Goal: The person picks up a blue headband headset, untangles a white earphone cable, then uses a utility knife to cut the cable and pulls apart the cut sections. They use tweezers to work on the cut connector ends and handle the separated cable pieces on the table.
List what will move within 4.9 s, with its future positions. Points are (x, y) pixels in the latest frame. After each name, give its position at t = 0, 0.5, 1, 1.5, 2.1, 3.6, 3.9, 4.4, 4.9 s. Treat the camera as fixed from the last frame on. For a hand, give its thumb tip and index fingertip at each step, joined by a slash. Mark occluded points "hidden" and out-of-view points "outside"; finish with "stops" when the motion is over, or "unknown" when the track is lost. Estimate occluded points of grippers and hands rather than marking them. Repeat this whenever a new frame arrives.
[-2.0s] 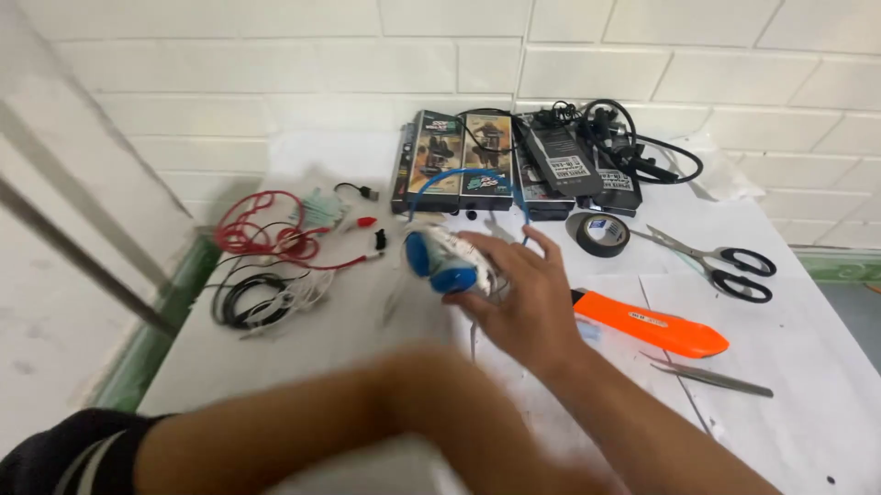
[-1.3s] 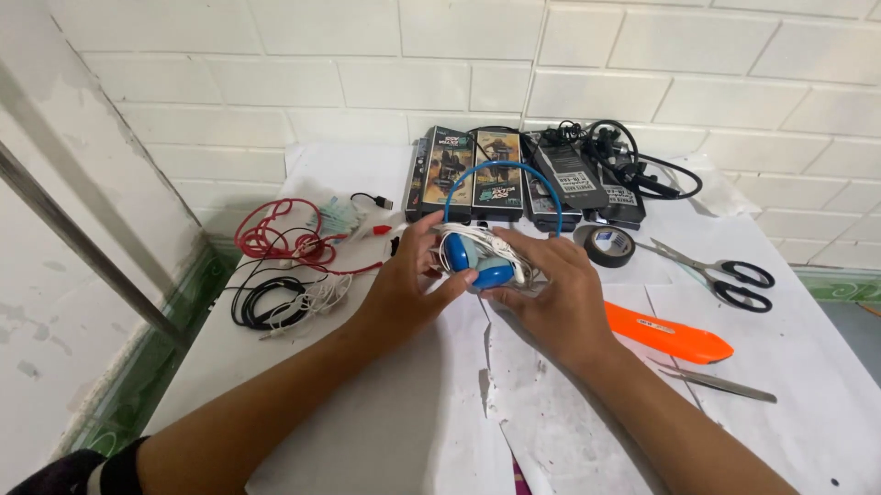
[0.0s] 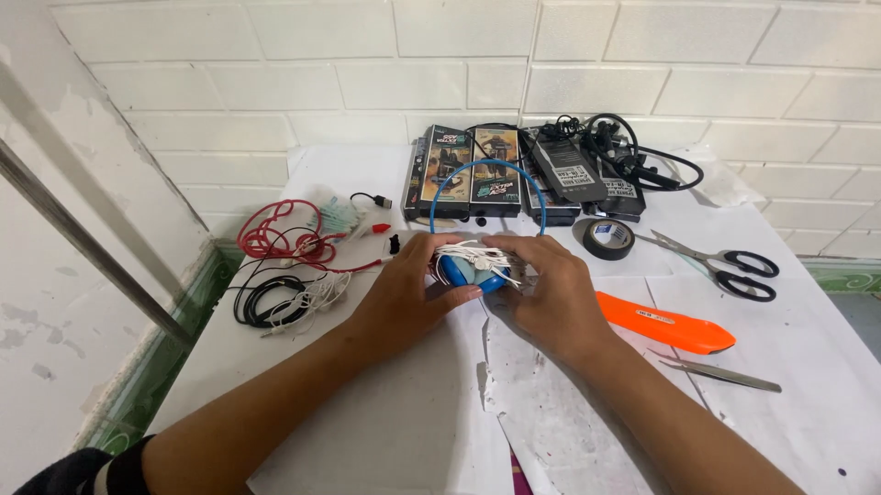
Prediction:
blue headband headset: (482, 231) (482, 232) (465, 202) (427, 181) (479, 191) (533, 203) (571, 205) (572, 202) (544, 224)
white headset cable: (476, 258) (477, 260) (471, 233) (446, 223) (467, 244) (478, 243) (497, 241) (522, 239) (493, 259)
left hand: (474, 290)/(458, 237) (474, 292)/(458, 240) (468, 268)/(437, 224) (450, 247)/(422, 212) (475, 275)/(444, 227) (432, 265)/(445, 269) (347, 193)/(365, 183) (435, 269)/(451, 211) (444, 240)/(463, 229)
right hand: (497, 291)/(486, 239) (498, 291)/(487, 241) (515, 258)/(525, 199) (497, 252)/(491, 237) (528, 220)/(564, 189) (603, 198)/(564, 236) (649, 179)/(599, 212) (666, 176)/(617, 204) (623, 182)/(582, 221)

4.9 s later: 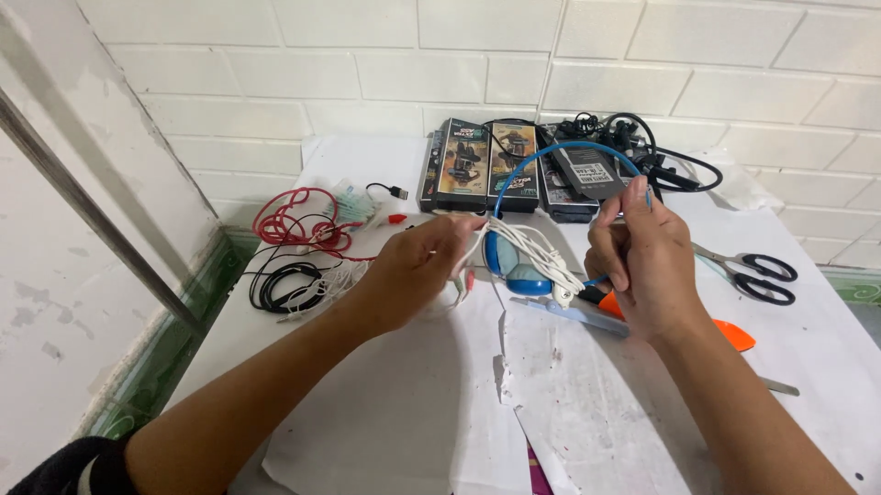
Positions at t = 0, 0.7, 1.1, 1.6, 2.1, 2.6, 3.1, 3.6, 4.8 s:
blue headband headset: (564, 217) (585, 202) (562, 213) (562, 190) (562, 201) (561, 197) (555, 202) (563, 206) (566, 197)
white headset cable: (512, 250) (527, 235) (521, 254) (518, 232) (501, 255) (501, 253) (488, 264) (474, 271) (464, 277)
left hand: (464, 230)/(481, 220) (430, 221)/(437, 223) (424, 207)/(431, 171) (528, 338)/(533, 308) (447, 214)/(433, 169) (482, 252)/(487, 267) (449, 233)/(476, 201) (448, 227)/(451, 263) (436, 199)/(429, 245)
right hand: (648, 177)/(604, 215) (669, 177)/(617, 206) (653, 176)/(603, 209) (654, 181)/(596, 210) (662, 179)/(604, 206) (646, 178)/(593, 209) (653, 180)/(598, 207) (649, 181)/(599, 209) (673, 174)/(614, 203)

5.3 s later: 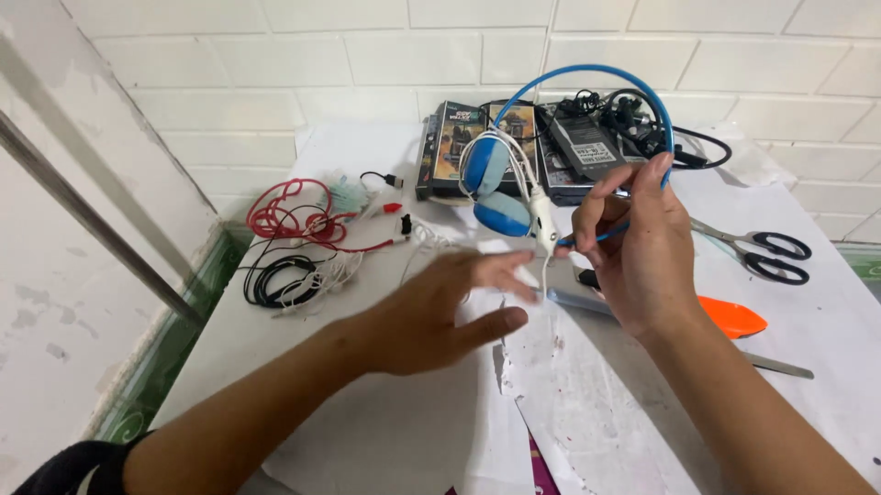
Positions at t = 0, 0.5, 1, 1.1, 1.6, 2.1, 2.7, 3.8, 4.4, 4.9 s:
blue headband headset: (571, 154) (569, 193) (579, 160) (586, 148) (571, 176) (596, 147) (592, 174) (567, 206) (541, 201) (541, 201)
white headset cable: (489, 234) (436, 267) (449, 256) (450, 255) (436, 271) (458, 269) (466, 277) (471, 297) (467, 295) (440, 301)
left hand: (523, 307)/(529, 252) (374, 162)/(382, 187) (501, 275)/(505, 219) (518, 296)/(529, 263) (397, 167)/(400, 188) (476, 258)/(455, 206) (463, 260)/(478, 244) (474, 279)/(496, 248) (456, 228)/(474, 207) (408, 183)/(416, 161)
right hand: (671, 155)/(605, 184) (670, 145)/(610, 189) (689, 148)/(619, 182) (686, 147)/(616, 184) (672, 146)/(609, 196) (696, 144)/(625, 187) (669, 149)/(605, 200) (583, 201)/(657, 165) (555, 220)/(568, 201) (487, 279)/(488, 241)

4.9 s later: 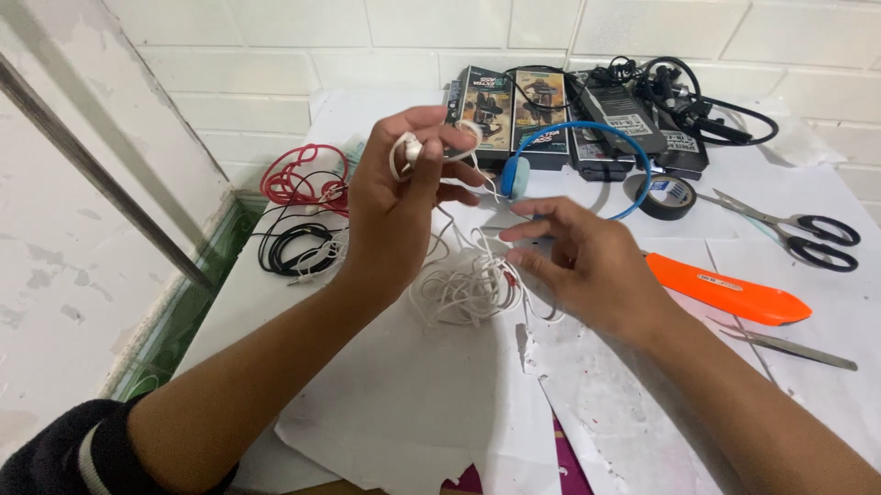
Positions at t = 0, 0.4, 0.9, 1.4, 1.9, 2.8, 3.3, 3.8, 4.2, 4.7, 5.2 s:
white headset cable: (468, 275) (462, 278) (484, 289) (491, 290) (511, 306) (516, 305) (514, 302) (525, 307) (523, 308) (524, 312) (520, 303)
small clear plastic tube: hidden hidden hidden (463, 244) (471, 192) (528, 202) (548, 196) (530, 213) (524, 217) (525, 223) (564, 200)
left hand: (439, 147)/(448, 123) (442, 153)/(464, 136) (473, 279)/(479, 257) (462, 252)/(464, 232) (476, 177)/(474, 187) (493, 187)/(511, 205) (480, 174)/(495, 174) (536, 275)/(523, 159) (538, 279)/(533, 174) (543, 300)/(524, 176) (519, 268)/(507, 161)
right hand: (514, 255)/(516, 215) (515, 253)/(492, 230) (511, 275)/(499, 225) (536, 267)/(519, 251) (536, 254)/(552, 272) (526, 242)/(531, 172) (550, 231)/(555, 155) (536, 247)/(530, 176) (531, 255)/(523, 183) (545, 248)/(537, 158) (542, 214)/(540, 206)

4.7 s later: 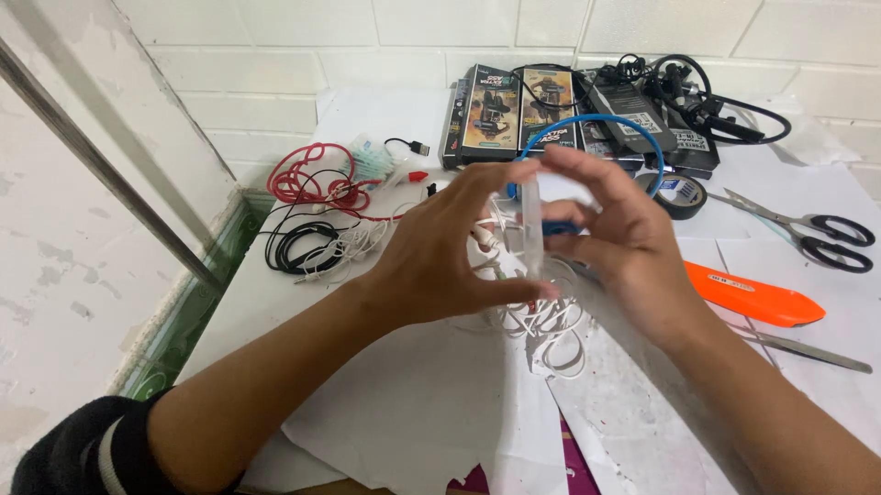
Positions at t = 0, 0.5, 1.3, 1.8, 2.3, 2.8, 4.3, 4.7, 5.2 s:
white headset cable: (530, 309) (526, 300) (515, 296) stops
small clear plastic tube: (531, 220) (572, 196) (573, 193) (554, 227) (550, 229) (546, 237) (549, 207) (550, 198) (568, 189)
left hand: (549, 297)/(530, 172) (524, 265)/(513, 157) (494, 200)/(515, 168) (496, 208)/(505, 172) (496, 209)/(505, 169) (495, 209)/(505, 167) (495, 214)/(502, 176) (500, 215)/(508, 180) (497, 209)/(516, 180)
right hand: (552, 245)/(543, 154) (548, 210)/(546, 202) (571, 193)/(567, 151) (545, 217)/(536, 182) (551, 210)/(524, 185) (539, 220)/(521, 185) (538, 224)/(516, 205) (541, 220)/(535, 183) (560, 204)/(550, 169)

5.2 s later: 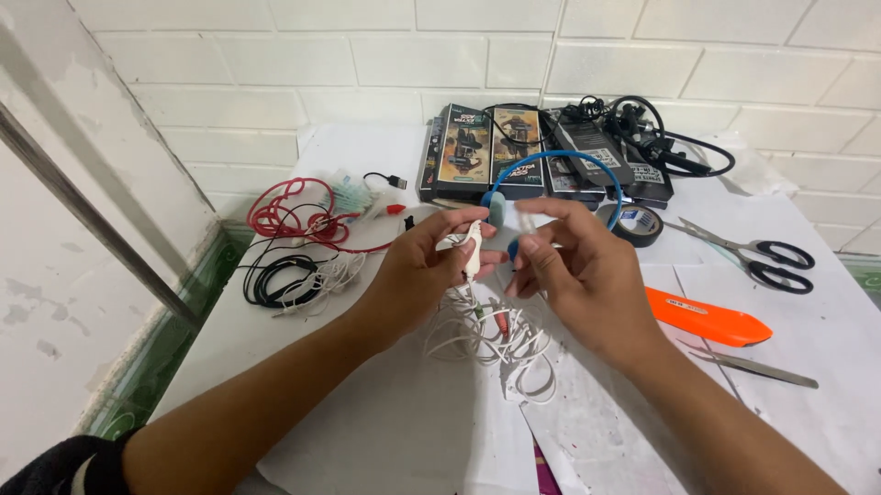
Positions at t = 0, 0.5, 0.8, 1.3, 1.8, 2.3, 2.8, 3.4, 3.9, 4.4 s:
small clear plastic tube: (530, 231) (560, 219) (704, 152) (723, 199) (700, 214) stops
left hand: (471, 244)/(488, 216) (476, 243)/(473, 223) (470, 240)/(467, 218) (482, 256)/(472, 236) (481, 255)/(487, 234) (475, 226)/(478, 222) (460, 219)/(481, 211) (444, 226)/(493, 194) (508, 285)/(527, 223) (488, 257)/(506, 239)
right hand: (527, 240)/(517, 208) (546, 227)/(542, 192) (689, 153)/(698, 120) (698, 197)/(693, 186) (481, 288)/(479, 239) (511, 266)/(491, 281) (540, 249)/(523, 288) (556, 239)/(524, 249) (509, 285)/(517, 243) (506, 279)/(522, 247)

